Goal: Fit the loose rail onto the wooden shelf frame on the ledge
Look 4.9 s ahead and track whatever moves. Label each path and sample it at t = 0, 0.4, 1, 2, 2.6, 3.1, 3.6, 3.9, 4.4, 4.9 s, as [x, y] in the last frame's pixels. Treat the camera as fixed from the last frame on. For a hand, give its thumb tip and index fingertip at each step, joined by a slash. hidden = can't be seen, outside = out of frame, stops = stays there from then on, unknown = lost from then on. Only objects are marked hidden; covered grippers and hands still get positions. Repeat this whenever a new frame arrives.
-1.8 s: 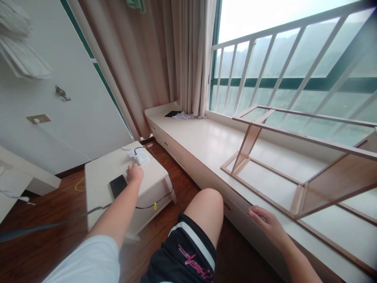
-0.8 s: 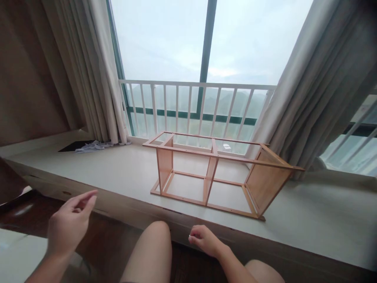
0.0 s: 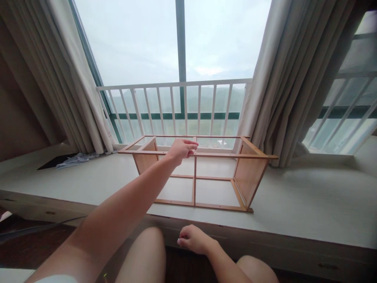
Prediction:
metal hex key: hidden hidden hidden hidden hidden hidden [204, 213] [197, 156] [190, 148] [189, 148]
left hand: [200, 148]/[198, 147] [200, 150]/[198, 149] [197, 149]/[196, 147] [198, 151]/[198, 149] [196, 151]/[197, 151] [190, 160]/[190, 159] [186, 199]/[187, 201] [191, 185]/[192, 189] [187, 180]/[189, 190] [187, 183]/[188, 194]
right hand: [180, 244]/[181, 247] [177, 244]/[179, 247] [178, 245]/[178, 249] [180, 250]/[180, 254] [184, 252]/[184, 255] [189, 252]/[190, 256] [205, 210]/[202, 216] [198, 152]/[202, 161] [187, 141]/[194, 148] [185, 141]/[193, 149]

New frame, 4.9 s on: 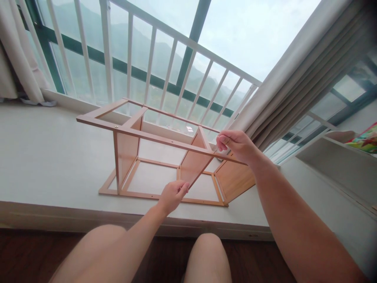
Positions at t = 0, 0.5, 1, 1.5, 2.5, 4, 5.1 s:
left hand: [188, 184]/[186, 196] [189, 185]/[186, 198] [191, 187]/[187, 200] [193, 189]/[188, 201] [195, 190]/[191, 202] stops
right hand: [220, 137]/[222, 149] [219, 137]/[217, 144] [222, 134]/[218, 140] [221, 142]/[217, 147] stops

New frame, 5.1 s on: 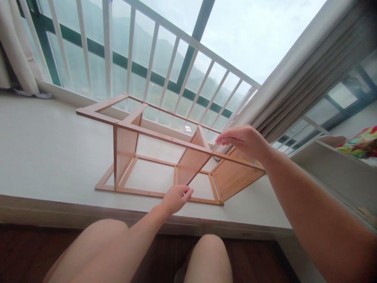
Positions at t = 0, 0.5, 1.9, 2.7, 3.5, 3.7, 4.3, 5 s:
right hand: [222, 140]/[217, 144] [219, 138]/[223, 146] [223, 141]/[224, 147] [223, 143]/[235, 144] [221, 141]/[227, 147] stops

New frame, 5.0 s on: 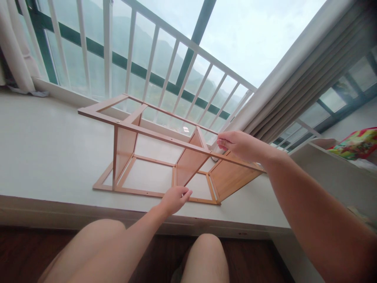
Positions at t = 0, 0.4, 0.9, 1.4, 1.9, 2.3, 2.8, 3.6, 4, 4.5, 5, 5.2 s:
right hand: [219, 142]/[225, 149] [219, 142]/[221, 149] [219, 144]/[216, 148] [218, 143]/[225, 151] [216, 138]/[230, 143] [218, 142]/[227, 150] [218, 144]/[224, 150] [217, 143]/[229, 147] [217, 144]/[228, 150] [219, 146]/[225, 150] stops

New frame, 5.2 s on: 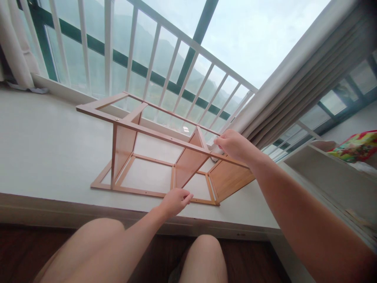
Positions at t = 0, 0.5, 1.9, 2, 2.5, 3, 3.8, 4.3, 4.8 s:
right hand: [215, 143]/[226, 148] [217, 143]/[228, 151] [215, 138]/[223, 149] [214, 140]/[220, 148] [216, 143]/[220, 148] [217, 143]/[220, 151] [218, 140]/[222, 146] [220, 146]/[222, 153] [218, 146]/[220, 153]

